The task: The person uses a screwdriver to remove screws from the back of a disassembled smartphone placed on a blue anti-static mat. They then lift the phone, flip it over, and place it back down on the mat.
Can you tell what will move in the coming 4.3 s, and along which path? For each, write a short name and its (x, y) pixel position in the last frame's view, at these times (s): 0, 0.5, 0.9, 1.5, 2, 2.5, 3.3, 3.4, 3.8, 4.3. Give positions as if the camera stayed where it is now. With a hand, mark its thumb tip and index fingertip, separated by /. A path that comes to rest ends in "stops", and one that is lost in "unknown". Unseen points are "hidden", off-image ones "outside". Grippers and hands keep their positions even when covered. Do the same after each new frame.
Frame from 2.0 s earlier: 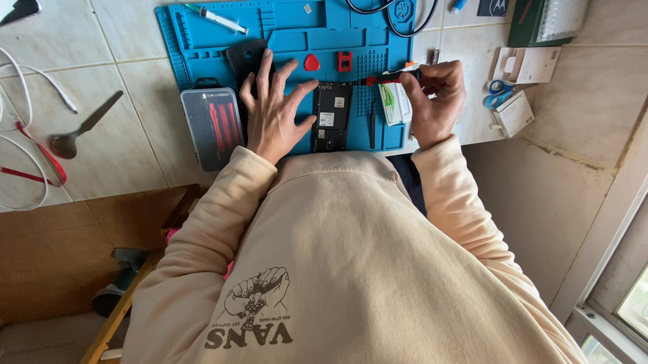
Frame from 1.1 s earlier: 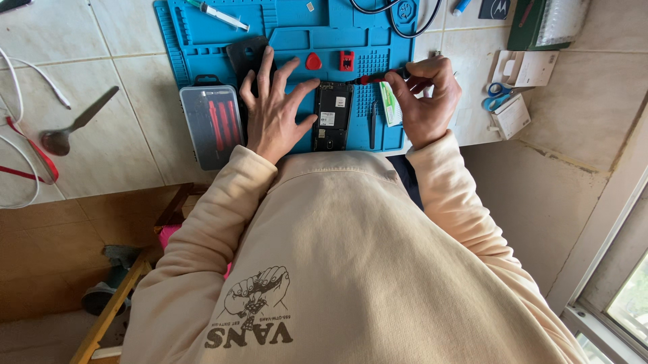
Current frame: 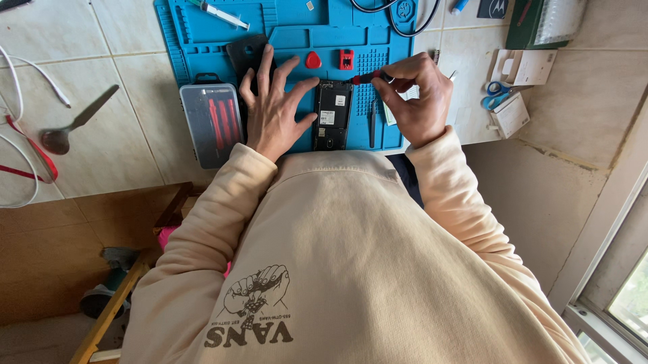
red and black precision screwdriver: (372, 76) (364, 79) (361, 80) (353, 70) (356, 83) (359, 81) stops
left hand: (313, 115)/(316, 84) (313, 116)/(320, 83) (357, 83)/(366, 63) (357, 89)/(349, 68) (315, 109)/(311, 95) stops
right hand: (373, 81)/(389, 77) (353, 87)/(377, 82) (360, 82)/(368, 85) (341, 72)/(363, 63) (364, 77)/(350, 68) (347, 82)/(353, 72) (368, 89)/(363, 62) (353, 85)/(360, 64) (357, 81)/(357, 68) (353, 77)/(361, 66)

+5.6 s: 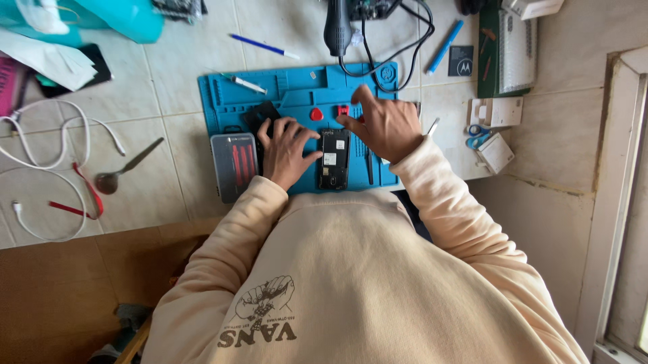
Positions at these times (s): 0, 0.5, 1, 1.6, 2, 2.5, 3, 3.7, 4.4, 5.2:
red and black precision screwdriver: (356, 120) (347, 127) (350, 123) (350, 126) (352, 125) (356, 123) (361, 123) (389, 129) (388, 126) (382, 124)
left hand: (319, 153)/(316, 138) (319, 152)/(314, 139) (321, 151)/(315, 138) (320, 151)/(315, 138) (321, 152)/(316, 138) (320, 152)/(315, 138) (319, 153)/(315, 138) (340, 133)/(339, 131) (340, 128)/(338, 130) (329, 137)/(326, 136)
right hand: (343, 117)/(356, 107) (344, 117)/(347, 116) (348, 130)/(348, 115) (349, 117)/(354, 118) (351, 116)/(356, 113) (348, 128)/(352, 114) (362, 123)/(363, 116) (388, 131)/(391, 125) (385, 128)/(390, 122) (390, 124)/(393, 118)

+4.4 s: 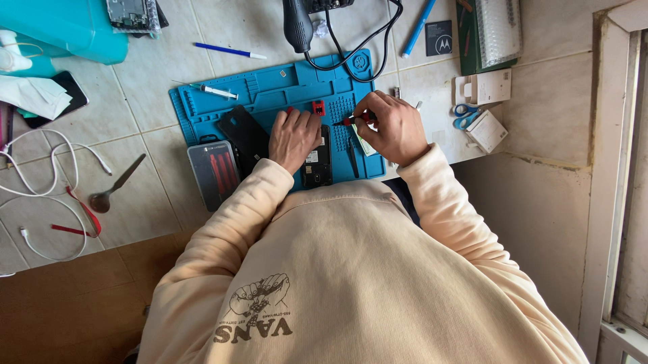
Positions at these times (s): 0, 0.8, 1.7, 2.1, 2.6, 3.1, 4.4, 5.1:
left hand: (316, 125)/(313, 127) (305, 136)/(301, 135) (303, 133)/(299, 134) (312, 129)/(302, 120) (318, 119)/(311, 113) (314, 119)/(308, 111) (313, 118)/(311, 113) (298, 148)/(291, 142)
right hand: (356, 122)/(359, 115) (361, 117)/(364, 110) (367, 113)/(368, 106) (365, 107)/(366, 103) (365, 106)/(366, 104) (362, 107)/(365, 104) (369, 105)/(371, 102) (356, 122)/(357, 115)

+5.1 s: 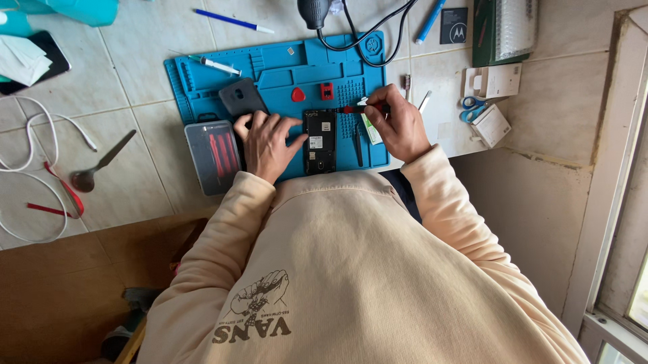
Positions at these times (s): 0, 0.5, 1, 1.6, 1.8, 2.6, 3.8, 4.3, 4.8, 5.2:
red and black precision screwdriver: (358, 109) (351, 108) (350, 108) (347, 107) (346, 107) (346, 107) (324, 113) stops
right hand: (368, 108)/(370, 101) (359, 105)/(364, 100) (359, 104)/(364, 100) (354, 104)/(359, 101) (352, 104)/(358, 100) (353, 103)/(358, 101) (322, 107)/(324, 107) (311, 110)/(317, 101) (310, 102)/(328, 101) (315, 108)/(326, 99)

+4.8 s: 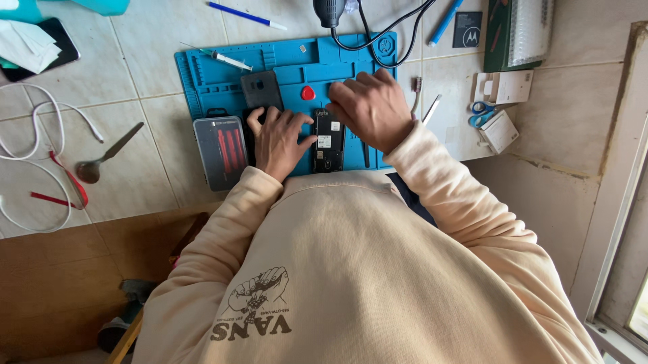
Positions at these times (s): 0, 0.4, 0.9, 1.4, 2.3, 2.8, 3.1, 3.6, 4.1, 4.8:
left hand: (315, 137)/(307, 124) (311, 137)/(311, 117) (312, 139)/(315, 111) stops
right hand: (324, 101)/(341, 100) (328, 107)/(339, 99) (337, 107)/(336, 95) (335, 111)/(340, 94) (335, 126)/(327, 97) (324, 108)/(333, 100) (325, 125)/(324, 94) (320, 113)/(328, 87) (338, 108)/(333, 97) (347, 116)/(339, 91)

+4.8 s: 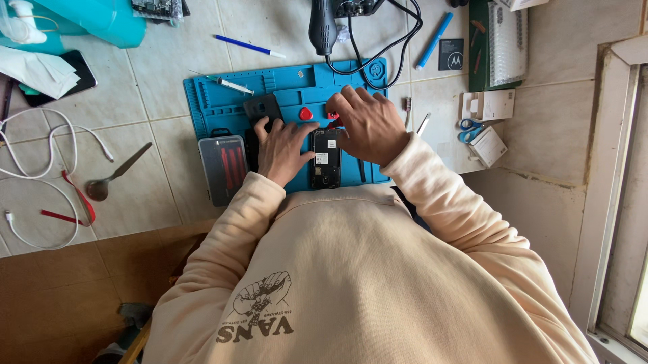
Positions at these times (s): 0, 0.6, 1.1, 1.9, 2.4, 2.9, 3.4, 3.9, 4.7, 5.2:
red and black precision screwdriver: (335, 123) (349, 118) (368, 129) (366, 125) (364, 126) (364, 128) (363, 128) (362, 129) (356, 126) (350, 126)
left hand: (313, 154)/(313, 127) (312, 155)/(315, 129) (322, 132)/(319, 131) (319, 130)/(317, 128) (320, 128)/(317, 124) (321, 128)/(319, 127) (318, 130)/(320, 123) (315, 129)/(318, 123) (301, 135)/(299, 140) (311, 132)/(307, 128)
right hand: (342, 132)/(334, 109) (350, 113)/(350, 108) (365, 130)/(367, 121) (362, 129)/(364, 122) (362, 130)/(363, 123) (363, 129)/(364, 122) (363, 130)/(363, 122) (363, 130)/(362, 122) (359, 126)/(357, 120) (355, 125)/(353, 118)

